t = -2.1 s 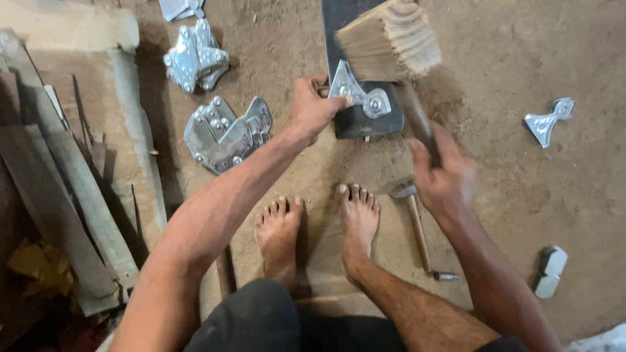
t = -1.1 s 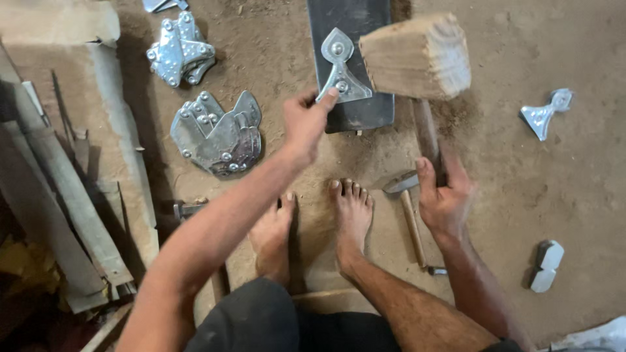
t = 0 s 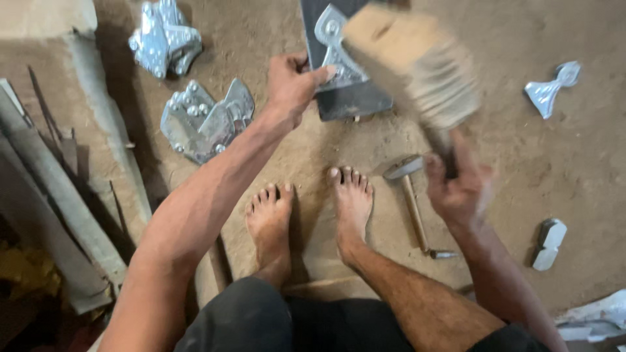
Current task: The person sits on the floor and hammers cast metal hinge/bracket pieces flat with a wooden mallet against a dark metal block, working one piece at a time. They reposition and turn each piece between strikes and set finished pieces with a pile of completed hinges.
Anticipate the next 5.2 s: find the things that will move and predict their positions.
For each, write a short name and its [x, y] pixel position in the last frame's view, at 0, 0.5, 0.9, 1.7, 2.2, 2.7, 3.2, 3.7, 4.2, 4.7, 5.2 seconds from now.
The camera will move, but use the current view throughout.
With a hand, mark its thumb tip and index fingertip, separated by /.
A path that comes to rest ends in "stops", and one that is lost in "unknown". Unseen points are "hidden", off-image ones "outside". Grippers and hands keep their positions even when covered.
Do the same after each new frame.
wooden mallet: [415, 70] [437, 64] [447, 56] [391, 53] [455, 69] [411, 81] [373, 81] [402, 65] [387, 85] [401, 63] [351, 80]
silver spade-tipped hinge piece: [336, 53] [338, 53] [350, 71] [335, 75] [334, 78] [322, 133] [322, 129] [328, 122] [322, 124] [321, 121] [336, 118]
left hand: [331, 72]/[328, 71] [330, 72]/[326, 71] [325, 69]/[324, 42] [341, 70]/[332, 67] [324, 83]/[318, 80] [317, 125]/[325, 110] [320, 121]/[332, 101] [318, 116]/[324, 94] [315, 116]/[327, 96] [318, 113]/[329, 91] [324, 110]/[325, 93]
right hand: [426, 151]/[448, 121] [448, 151]/[460, 132] [444, 157]/[451, 144] [418, 149]/[434, 118] [450, 167]/[466, 147] [429, 169]/[441, 149] [415, 168]/[425, 136] [431, 159]/[441, 135] [430, 181]/[442, 150] [432, 157]/[443, 132] [404, 162]/[411, 129]

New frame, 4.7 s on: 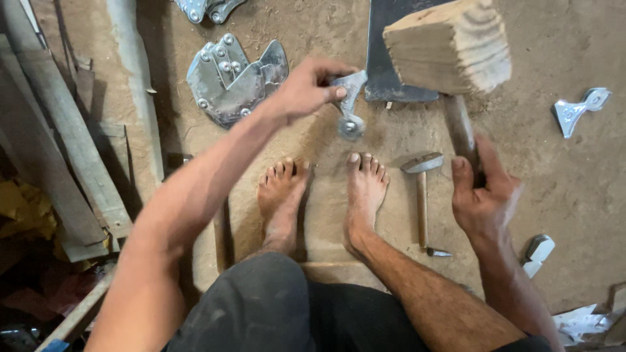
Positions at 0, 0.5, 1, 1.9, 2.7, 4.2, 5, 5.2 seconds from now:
wooden mallet: [448, 55] [394, 63] [431, 63] [444, 59] [447, 100] [483, 77] [426, 78] [395, 78]
silver spade-tipped hinge piece: [348, 102] [363, 101] [361, 81] [342, 56] [364, 48] [374, 74] [372, 110] [369, 111]
left hand: [346, 92]/[362, 71] [353, 91]/[357, 72] [357, 69]/[362, 55] [346, 76]/[336, 69] [352, 63]/[345, 49] [381, 49]/[377, 39] [351, 95]/[354, 84] [354, 94]/[355, 83]
right hand: [458, 157]/[474, 133] [430, 157]/[446, 124] [443, 149]/[462, 122] [450, 162]/[467, 141] [454, 183]/[472, 161] [461, 180]/[465, 164] [436, 176]/[452, 153] [424, 165]/[438, 139]

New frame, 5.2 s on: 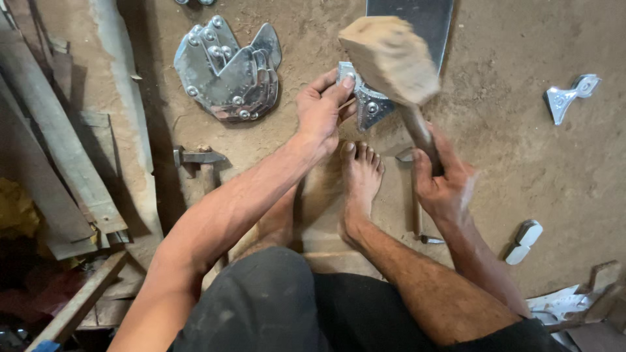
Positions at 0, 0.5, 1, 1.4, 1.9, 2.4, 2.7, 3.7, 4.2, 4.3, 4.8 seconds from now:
wooden mallet: [391, 65] [406, 77] [428, 67] [422, 90] [415, 44] [406, 24] [406, 24] [426, 78] [410, 106] [436, 92] [407, 117]
silver spade-tipped hinge piece: [364, 99] [350, 100] [343, 96] [343, 98] [339, 95] [344, 107] [339, 86] [336, 49] [346, 55] [348, 60] [353, 61]
left hand: [348, 81]/[349, 70] [352, 81]/[353, 60] [349, 81]/[352, 50] [350, 82]/[353, 49] [348, 80]/[353, 44] [340, 99]/[346, 61] [350, 102]/[355, 110] [349, 73]/[348, 76] [351, 87]/[347, 87] [351, 89]/[347, 88] [350, 92]/[346, 90]
right hand: [419, 154]/[434, 127] [429, 159]/[447, 134] [442, 158]/[456, 139] [434, 170]/[454, 150] [443, 126]/[464, 103] [351, 122]/[356, 117] [356, 122]/[362, 119] [426, 168]/[437, 172] [433, 179]/[443, 181] [439, 179]/[447, 180] [434, 187]/[444, 186]

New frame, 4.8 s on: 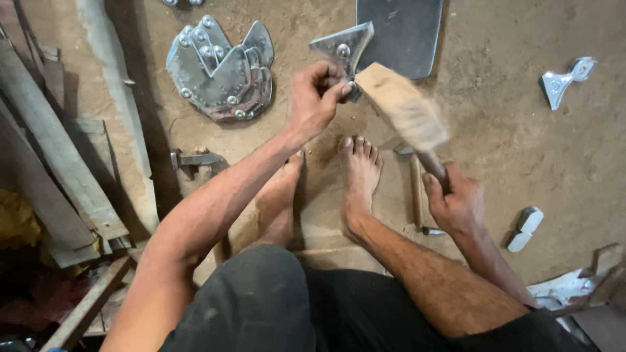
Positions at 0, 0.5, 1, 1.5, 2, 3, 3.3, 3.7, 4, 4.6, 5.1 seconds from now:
wooden mallet: [403, 110] [452, 72] [477, 58] [452, 29] [456, 33] [454, 4] outside outside [457, 58] [498, 56] [468, 18]
silver spade-tipped hinge piece: [346, 55] [327, 41] [350, 20] [366, 18] [372, 17] [376, 13] [375, 14] [376, 17] [359, 27] [386, 6] outside
left hand: [345, 87]/[341, 85] [337, 69]/[331, 68] outside [358, 27]/[354, 16] [365, 29]/[361, 19] [372, 26]/[365, 11] [385, 15]/[374, 7] [386, 13]/[377, 3] [377, 14]/outside [386, 8]/outside outside
right hand: [433, 178]/[443, 177] [444, 159]/[445, 173] [447, 155]/[439, 174] [440, 123]/[454, 101] [438, 120]/[449, 103] [439, 109]/[451, 92] [419, 76]/[428, 57] [422, 70]/[427, 56] [445, 157]/[449, 147] [463, 153]/[448, 157] [464, 99]/[447, 102]

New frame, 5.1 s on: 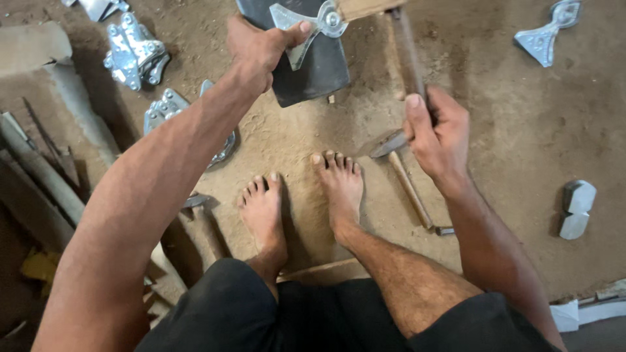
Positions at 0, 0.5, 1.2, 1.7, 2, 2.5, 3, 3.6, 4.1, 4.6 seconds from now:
wooden mallet: [389, 14] [385, 13] [412, 58] [413, 68] [431, 25] [428, 73] [404, 114] stops
silver spade-tipped hinge piece: [307, 26] [298, 34] [291, 39] [294, 39] [309, 29] [273, 56] [278, 135] stops
silver spade-tipped hinge piece: [547, 34] [547, 34] [547, 34] [547, 34] [547, 34] [547, 34] [548, 28] [497, 38] [456, 57] [496, 50]
silver spade-tipped hinge piece: hidden hidden hidden hidden hidden hidden [546, 31] [494, 42] [451, 67] [455, 66]
left hand: [305, 24]/[263, 22] [294, 33]/[275, 30] [296, 39]/[280, 32] [297, 40]/[283, 24] [314, 27]/[276, 10] [278, 61]/[262, 48] [275, 140]/[259, 112] [274, 160]/[262, 130] [280, 166]/[273, 139] [286, 171]/[282, 146]
right hand: [407, 91]/[396, 98] [402, 99]/[394, 100] [416, 138]/[419, 151] [417, 140]/[423, 148] [431, 132]/[423, 139] [424, 157]/[429, 155] [530, 26]/[566, 22] [493, 41]/[508, 27] [450, 56]/[487, 23] [474, 50]/[501, 43]

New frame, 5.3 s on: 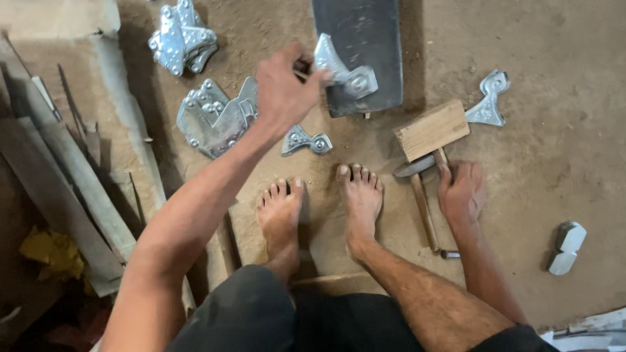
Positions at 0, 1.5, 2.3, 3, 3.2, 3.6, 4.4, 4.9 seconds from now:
wooden mallet: [433, 133] [377, 30] [456, 46] [415, 33] [447, 42] [424, 30] [417, 59] [450, 65]
silver spade-tipped hinge piece: [342, 72] [355, 66] [342, 70] [355, 62] [356, 57] [353, 48] stops
left hand: [328, 69]/[310, 65] [348, 71]/[343, 57] [330, 55]/[330, 56] [348, 60]/[346, 60] [341, 69]/[337, 79] [347, 64]/[345, 58] [349, 65]/[344, 52] [346, 66]/[336, 67]
right hand: [444, 168]/[454, 165] [414, 123]/[428, 109] [448, 150]/[450, 162] [432, 141]/[446, 127] [439, 152]/[451, 136] [437, 142]/[454, 126] [432, 151]/[446, 134] [451, 164]/[459, 172]

